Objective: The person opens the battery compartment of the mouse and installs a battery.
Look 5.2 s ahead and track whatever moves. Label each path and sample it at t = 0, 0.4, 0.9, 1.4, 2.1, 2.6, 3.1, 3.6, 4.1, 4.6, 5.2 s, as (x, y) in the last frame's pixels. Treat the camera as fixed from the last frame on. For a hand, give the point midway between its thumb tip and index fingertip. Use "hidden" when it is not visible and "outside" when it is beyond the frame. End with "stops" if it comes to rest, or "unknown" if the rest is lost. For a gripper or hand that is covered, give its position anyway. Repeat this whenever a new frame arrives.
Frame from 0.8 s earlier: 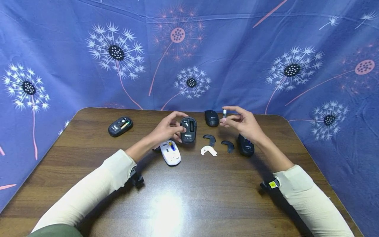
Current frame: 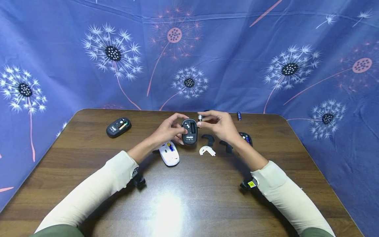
black wireless mouse: (189, 132) (191, 132) (191, 130) (191, 132) (188, 130) (188, 140) (187, 144) stops
black and silver battery: (200, 119) (195, 123) (194, 126) (195, 128) (190, 126) (190, 136) (191, 140) stops
left hand: (190, 125) (192, 125) (191, 123) (193, 125) (188, 123) (189, 134) (189, 136) (195, 121) (205, 119) (211, 123) (208, 123)
right hand: (201, 119) (196, 122) (198, 121) (196, 127) (194, 124) (195, 136) (197, 139) (212, 122) (221, 117) (219, 118) (218, 118)

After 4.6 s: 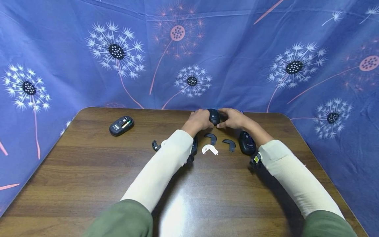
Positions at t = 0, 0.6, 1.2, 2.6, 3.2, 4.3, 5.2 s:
black wireless mouse: (214, 117) (213, 117) (212, 118) (210, 112) (208, 115) (205, 120) (204, 122)
left hand: (214, 123) (211, 122) (211, 122) (211, 108) (212, 109) (209, 113) (208, 115)
right hand: (222, 117) (221, 117) (219, 119) (219, 111) (216, 114) (212, 114) (216, 108)

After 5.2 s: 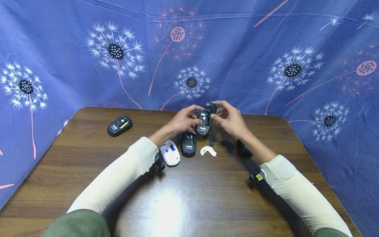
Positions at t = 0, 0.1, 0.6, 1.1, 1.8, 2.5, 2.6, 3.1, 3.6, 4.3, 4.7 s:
curved black battery cover: (211, 107) (212, 106) (221, 109) (238, 117) (248, 127) stops
right hand: (215, 109) (216, 109) (227, 111) (245, 117) (257, 128) (256, 123) (255, 122) (250, 118) (245, 117) (247, 113) (243, 112)

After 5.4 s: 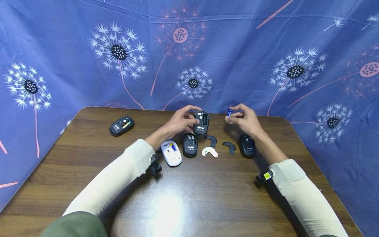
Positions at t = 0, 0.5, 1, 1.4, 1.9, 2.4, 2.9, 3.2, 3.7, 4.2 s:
black wireless mouse: (201, 122) (203, 122) (204, 122) (203, 122) (203, 121) (205, 119) (199, 118) (194, 119) (190, 123) (190, 125)
blue battery: (229, 113) (217, 113) (210, 115) (208, 117) (207, 119) (208, 116) (202, 116) (197, 116) (191, 119) (191, 122)
left hand: (204, 115) (206, 114) (206, 115) (206, 115) (205, 114) (208, 111) (201, 112) (194, 113) (187, 117) (186, 122)
right hand: (232, 113) (221, 110) (213, 112) (210, 115) (211, 112) (212, 112) (208, 112) (203, 115) (198, 117) (199, 117)

